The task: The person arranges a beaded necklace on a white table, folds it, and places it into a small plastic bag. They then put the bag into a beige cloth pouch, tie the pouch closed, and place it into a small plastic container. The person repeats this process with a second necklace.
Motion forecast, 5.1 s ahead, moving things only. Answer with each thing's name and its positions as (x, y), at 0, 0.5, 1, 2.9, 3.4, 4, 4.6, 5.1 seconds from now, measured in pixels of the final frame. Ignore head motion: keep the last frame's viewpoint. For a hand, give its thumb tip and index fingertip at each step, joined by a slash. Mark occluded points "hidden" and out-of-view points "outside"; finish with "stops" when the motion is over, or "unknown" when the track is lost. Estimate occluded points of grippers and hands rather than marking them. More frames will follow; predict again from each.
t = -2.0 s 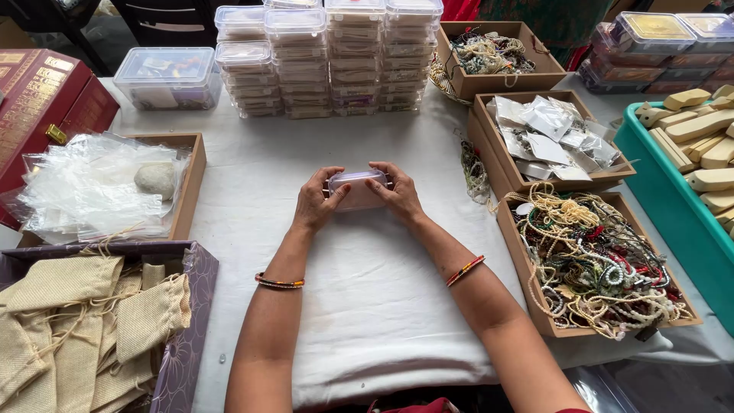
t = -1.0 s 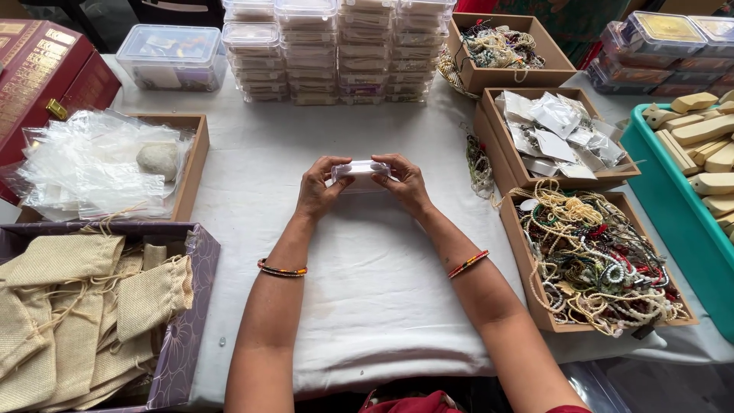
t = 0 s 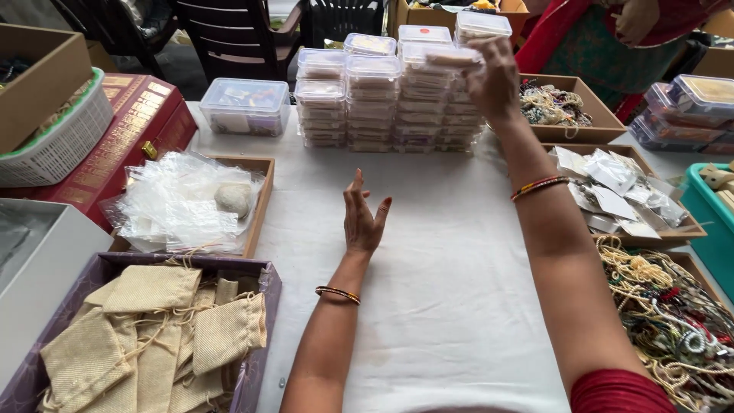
small clear lidded plastic container: (452, 59) (485, 37) (488, 45) stops
white beaded necklace: hidden hidden hidden outside (431, 150) (403, 191) (394, 183) (389, 200)
left hand: (393, 199)/(359, 170) (392, 199)/(383, 183) (395, 204)/(389, 188) (393, 213)/(390, 207) (350, 197)/(341, 172) (400, 243)/(380, 207) (336, 210)/(328, 204) (362, 208)/(329, 186)
right hand: (464, 69)/(471, 46) (502, 53)/(503, 38) (512, 78)/(524, 43) outside (577, 106)/(576, 97) (442, 188)/(438, 170) (457, 194)/(465, 194) (424, 204)/(438, 173)

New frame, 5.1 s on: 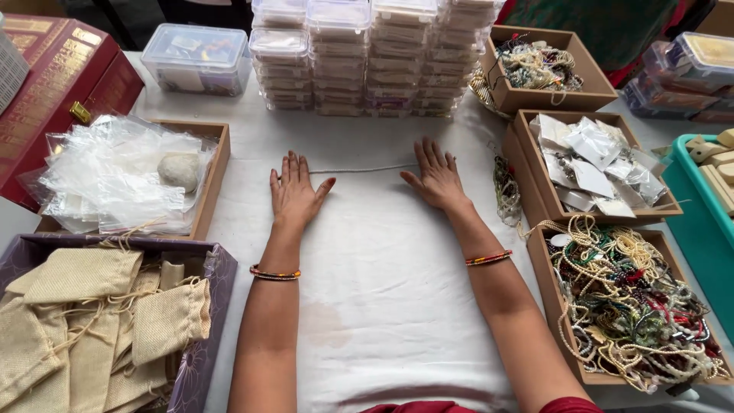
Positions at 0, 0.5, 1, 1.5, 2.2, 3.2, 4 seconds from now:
white beaded necklace: (365, 170) (365, 167) (364, 164) (378, 170) (374, 168) (361, 173) (381, 174)
left hand: (335, 179)/(301, 155) (328, 171)/(302, 142) (327, 171)/(306, 151) (329, 169)/(300, 144) (336, 174)/(306, 154) (344, 178)/(312, 155) (347, 172)/(312, 141)
right hand: (401, 174)/(417, 142) (385, 153)/(405, 125) (369, 162)/(380, 137) (444, 158)/(456, 138) (408, 175)/(422, 150) (356, 163)/(366, 137) (433, 149)/(457, 125)

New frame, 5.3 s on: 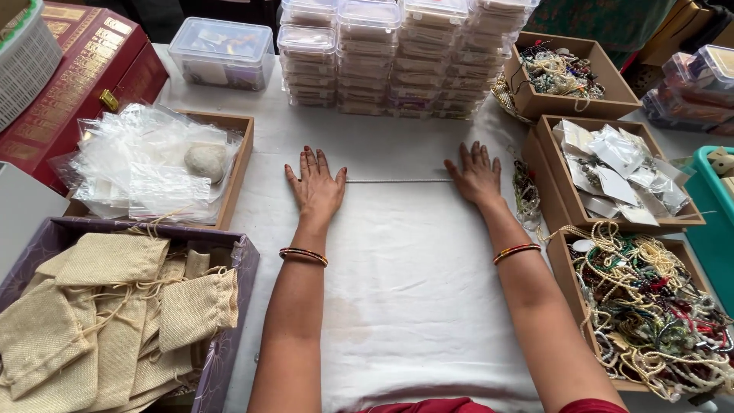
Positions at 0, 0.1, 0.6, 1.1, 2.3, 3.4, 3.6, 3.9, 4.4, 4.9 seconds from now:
left hand: (343, 170)/(318, 150) (342, 168)/(317, 150) (337, 169)/(316, 149) (335, 169)/(311, 150) (354, 171)/(337, 146) (319, 175)/(307, 161) (348, 177)/(329, 145) (340, 180)/(314, 158) (325, 172)/(303, 162) (326, 181)/(310, 170)
right hand: (447, 161)/(463, 142) (459, 164)/(474, 145) (345, 183)/(344, 157) (449, 176)/(462, 154) (459, 162)/(469, 147) (466, 177)/(484, 151) (417, 176)/(433, 143) (410, 185)/(420, 160) (491, 186)/(495, 165) (499, 181)/(495, 167)

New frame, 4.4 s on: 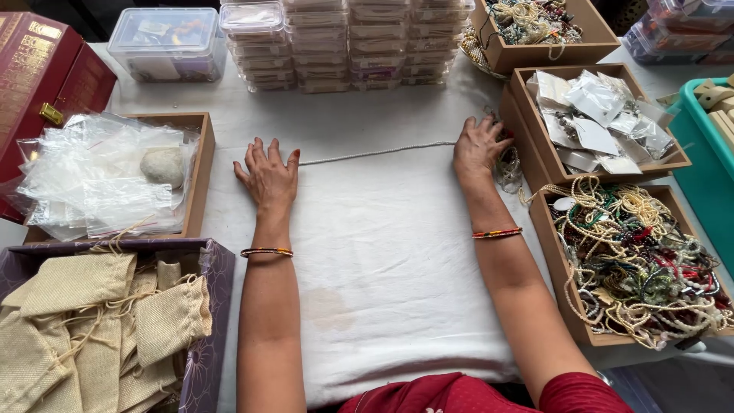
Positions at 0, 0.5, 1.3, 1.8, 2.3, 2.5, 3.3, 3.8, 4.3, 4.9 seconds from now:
white beaded necklace: (378, 153) (378, 150) (378, 153) (377, 151) (367, 154) (367, 154) (367, 154) (367, 154) (356, 146) (360, 149)
thin whitish beaded necklace: hidden hidden hidden (499, 146) (400, 140) (383, 143) (367, 164) (359, 157) (354, 163) (357, 166)
left hand: (298, 149)/(276, 142) (302, 158)/(284, 149) (311, 158)/(297, 160) (310, 160)/(302, 155) (408, 169)/(405, 144) (359, 145)/(365, 141) (326, 165)/(313, 171) (313, 161)/(306, 151) (334, 157)/(311, 135) (339, 163)/(304, 139)
right hand: (472, 141)/(475, 119) (481, 134)/(476, 120) (500, 140)/(506, 128) (511, 130)/(519, 131) (414, 141)/(412, 133) (402, 149)/(401, 134) (400, 169)/(403, 157) (401, 155)/(409, 145) (365, 174)/(375, 136) (375, 171)/(387, 137)

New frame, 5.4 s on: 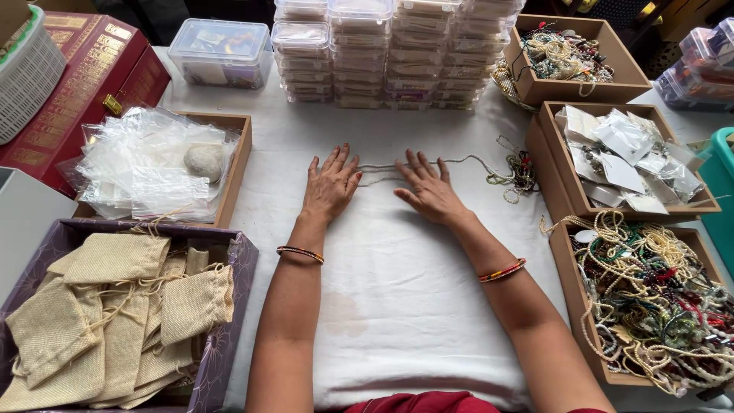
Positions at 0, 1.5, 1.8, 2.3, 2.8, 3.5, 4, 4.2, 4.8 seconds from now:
white beaded necklace: (388, 166) (420, 169) (425, 171) (429, 171) (434, 171) (381, 167) (344, 151) (358, 162) (369, 158)
thin whitish beaded necklace: (378, 179) (427, 180) (426, 181) (429, 182) (388, 196) (377, 208) (355, 172) (359, 171) (368, 164)
left hand: (360, 172)/(353, 151) (353, 178)/(346, 174) (355, 177)/(353, 178) (358, 174)/(365, 168) (369, 160)/(373, 174) (363, 162)/(370, 178) (329, 145)/(345, 145) (350, 155)/(358, 162) (359, 154)/(373, 161)
right hand: (396, 194)/(397, 161) (368, 177)/(360, 170) (372, 187)/(374, 182) (377, 179)/(376, 172) (380, 156)/(389, 155) (368, 169)/(383, 164) (356, 192)/(365, 189) (355, 185)/(368, 183) (381, 154)/(383, 147)

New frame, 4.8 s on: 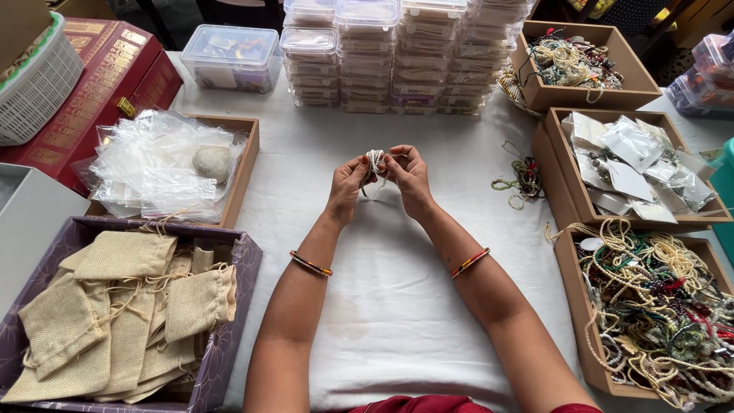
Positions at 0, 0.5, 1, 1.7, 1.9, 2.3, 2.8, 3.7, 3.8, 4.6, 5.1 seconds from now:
white beaded necklace: (375, 161) (359, 160) (373, 172) (371, 166) (371, 164) (367, 166) (374, 171) (375, 173) (367, 174) (358, 167) (368, 175)
thin whitish beaded necklace: (375, 166) (360, 166) (372, 177) (371, 171) (371, 169) (367, 170) (375, 175) (376, 178) (368, 179) (359, 171) (368, 180)
left hand: (366, 157)/(379, 163) (360, 176)/(363, 158) (368, 166)/(375, 177) (367, 163)/(380, 169) (368, 163)/(380, 165) (365, 164)/(370, 166) (370, 168)/(371, 177) (373, 168)/(375, 186) (363, 160)/(372, 172) (350, 154)/(360, 161) (364, 169)/(368, 177)
right hand: (388, 156)/(390, 150) (371, 176)/(368, 175) (385, 168)/(382, 160) (381, 172)/(383, 167) (382, 174)/(387, 165) (375, 180)/(377, 179) (373, 182)/(374, 153) (393, 164)/(391, 159) (379, 179)/(381, 174) (368, 187)/(374, 182) (375, 177)/(373, 151)

